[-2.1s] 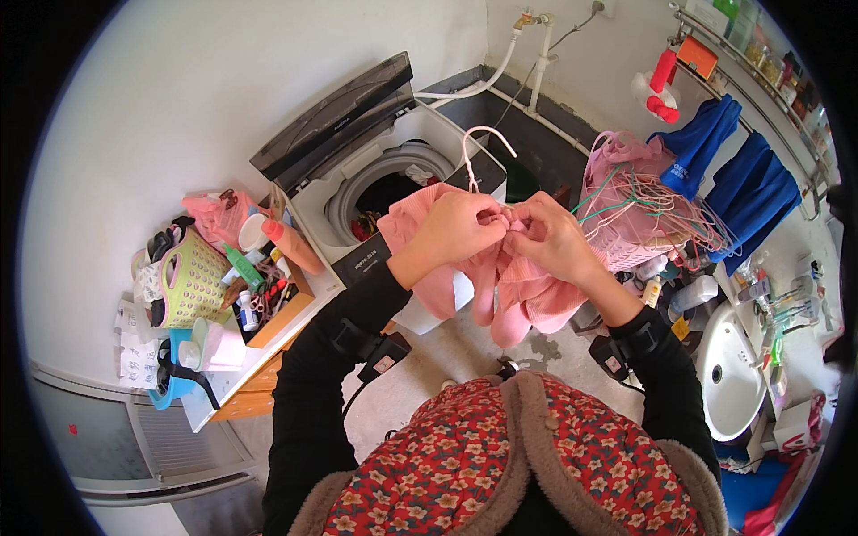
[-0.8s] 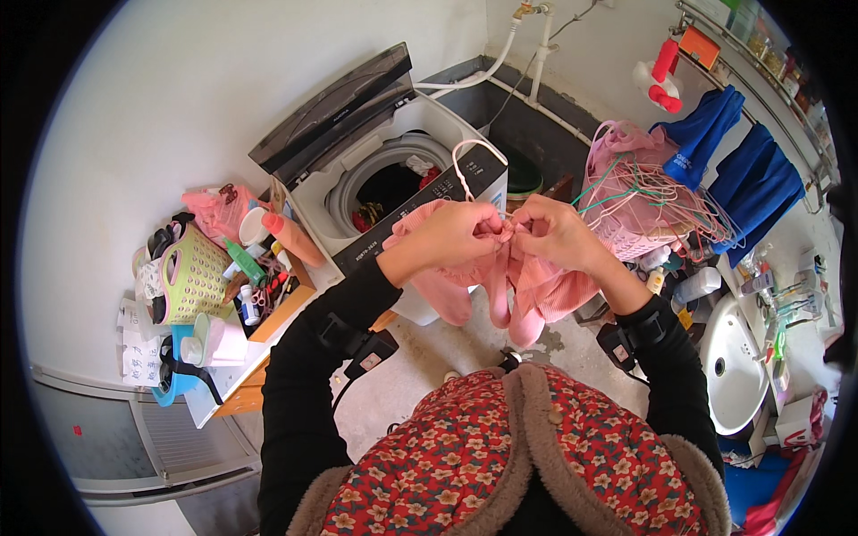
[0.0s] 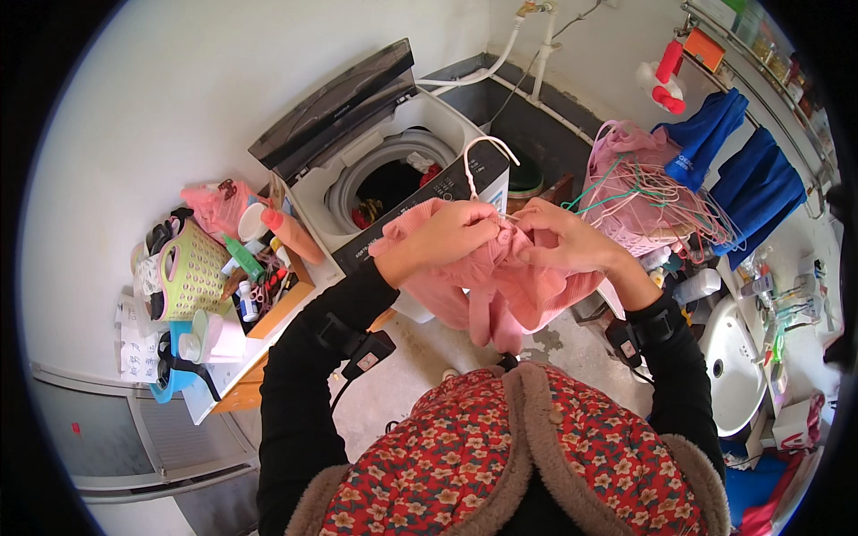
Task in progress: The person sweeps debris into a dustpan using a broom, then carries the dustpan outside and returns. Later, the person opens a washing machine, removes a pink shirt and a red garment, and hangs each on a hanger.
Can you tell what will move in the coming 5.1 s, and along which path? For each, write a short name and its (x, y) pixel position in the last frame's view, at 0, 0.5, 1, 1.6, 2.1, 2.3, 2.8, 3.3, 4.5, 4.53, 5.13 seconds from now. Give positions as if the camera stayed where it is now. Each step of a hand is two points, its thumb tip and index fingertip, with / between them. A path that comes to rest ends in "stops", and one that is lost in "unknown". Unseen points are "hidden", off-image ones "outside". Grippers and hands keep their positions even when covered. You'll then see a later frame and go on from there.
pink shirt: (493, 271) (510, 249) (517, 213) (490, 231) (396, 345) (368, 355) (327, 358) (332, 368) (321, 409) (325, 410) (406, 410)
pale pink hanger: (475, 194) (507, 175) (528, 129) (491, 158) (370, 331) (339, 375) (310, 411) (301, 427) (294, 415) (296, 416) hidden
left hand: (496, 232)/(497, 235) (469, 243)/(474, 224) (464, 168)/(444, 159) (440, 210)/(423, 178) (374, 337)/(389, 341) (341, 368)/(349, 384) (298, 413)/(318, 426) (284, 426)/(312, 431) (274, 421)/(299, 420) (279, 419)/(304, 418) (376, 335)/(401, 326)
right hand: (530, 249)/(520, 237) (550, 192)/(543, 178) (566, 150)/(559, 134) (555, 187)/(548, 175) (426, 312)/(413, 301) (409, 264)/(400, 256) (408, 191)/(406, 185) (398, 234)/(400, 233) unknown

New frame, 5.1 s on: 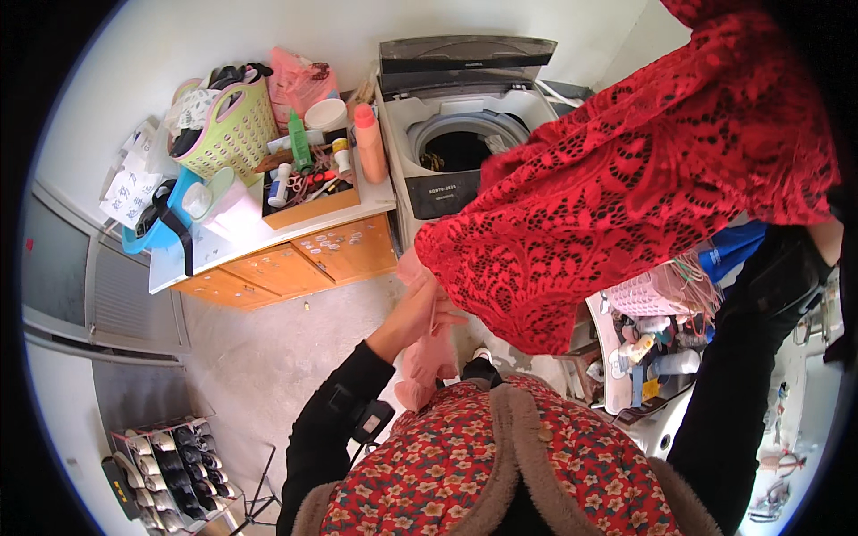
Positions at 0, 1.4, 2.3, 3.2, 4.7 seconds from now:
pink shirt: (426, 355) (350, 322) (414, 335) (427, 337) (399, 341)
pale pink hanger: hidden (301, 276) hidden hidden (301, 220)
red lace garment: hidden (477, 244) (589, 263) (526, 271) (609, 271)
green hanger: (653, 250) (653, 250) (653, 250) (638, 238) (511, 221)
left hand: (435, 268)/(457, 272) (328, 270)/(342, 265) (362, 221)/(374, 203) (365, 209)/(376, 193) (315, 187)/(320, 154)

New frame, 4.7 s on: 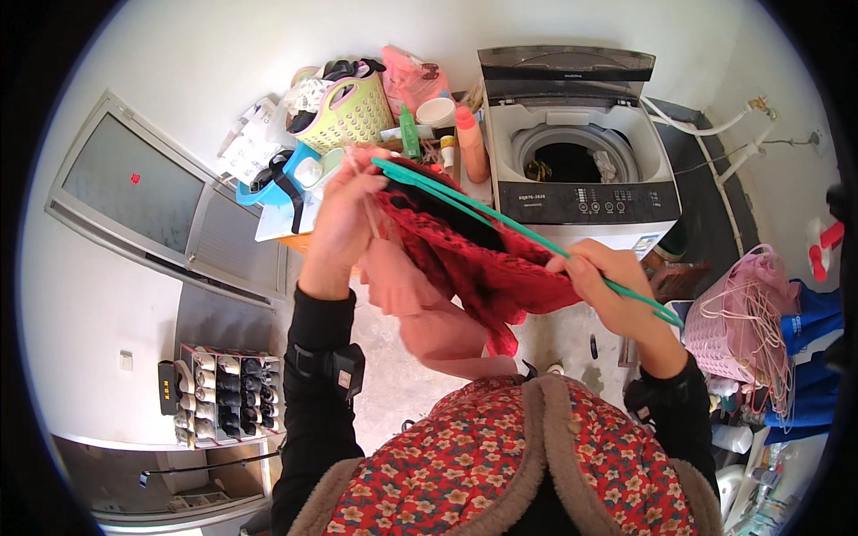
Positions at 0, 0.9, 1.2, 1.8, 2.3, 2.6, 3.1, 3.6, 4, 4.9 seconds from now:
pink shirt: (429, 319) (451, 313) (437, 321) (436, 294) (430, 290) (447, 301) (430, 285) (383, 288) (359, 336) (288, 267)
pale pink hanger: (367, 204) (412, 203) (448, 219) (407, 181) (379, 180) (422, 162) (360, 234) (325, 215) (368, 208) hidden
red lace garment: (483, 268) (517, 299) (531, 300) (498, 271) (490, 275) (510, 288) (569, 244) (585, 260) (453, 302) (365, 266)
green hanger: (516, 228) (559, 217) (573, 188) (584, 185) (519, 247) (503, 251) (640, 197) (619, 185) (436, 234) (288, 193)
left hand: (381, 179)/(389, 154) (443, 223)/(447, 211) (452, 269)/(464, 239) (435, 210)/(428, 190) (420, 195)/(407, 169) (454, 214)/(447, 189) (360, 204)/(367, 202) (323, 196)/(336, 196) (379, 208)/(406, 216) (254, 285)/(265, 279)
right hand: (570, 263)/(559, 270) (598, 257)/(587, 264) (631, 249)/(614, 253) (619, 273)/(601, 274) (553, 275)/(556, 279) (517, 256)/(524, 256) (626, 191)/(626, 199) (612, 178)/(616, 191) (437, 220)/(442, 205) (613, 164)/(612, 164)

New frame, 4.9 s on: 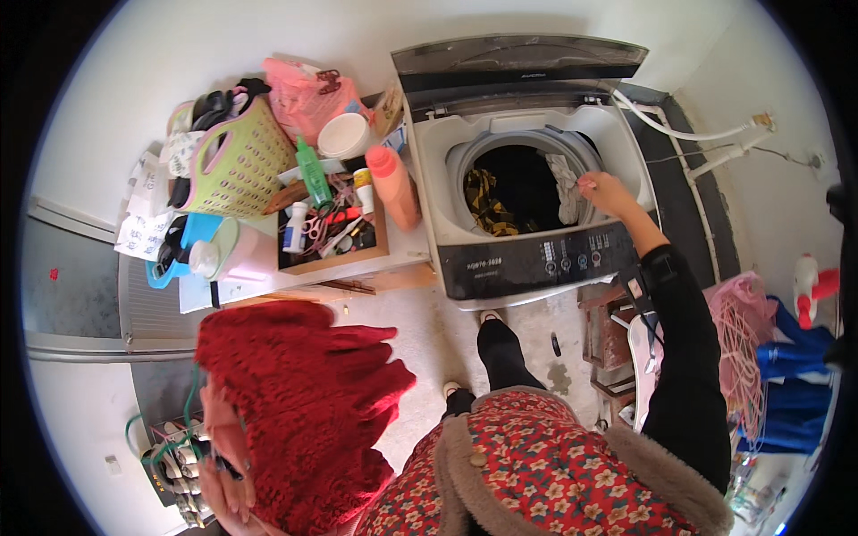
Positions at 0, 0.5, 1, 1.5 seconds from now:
pink shirt: (225, 435) (408, 422) (419, 410) (363, 479)
red lace garment: (302, 402) (304, 375) (314, 372) (289, 399)
green hanger: (185, 422) (148, 434) (157, 404) (164, 409)
white garment: (564, 188) (566, 200) (563, 194) (626, 131)
left hand: (205, 471)/(212, 465) (182, 439)/(189, 431) (175, 435)/(182, 430) (178, 429)/(198, 452)
right hand: (582, 187)/(579, 184) (561, 191)/(549, 174) (563, 181)/(564, 179) (807, 129)/(792, 105)

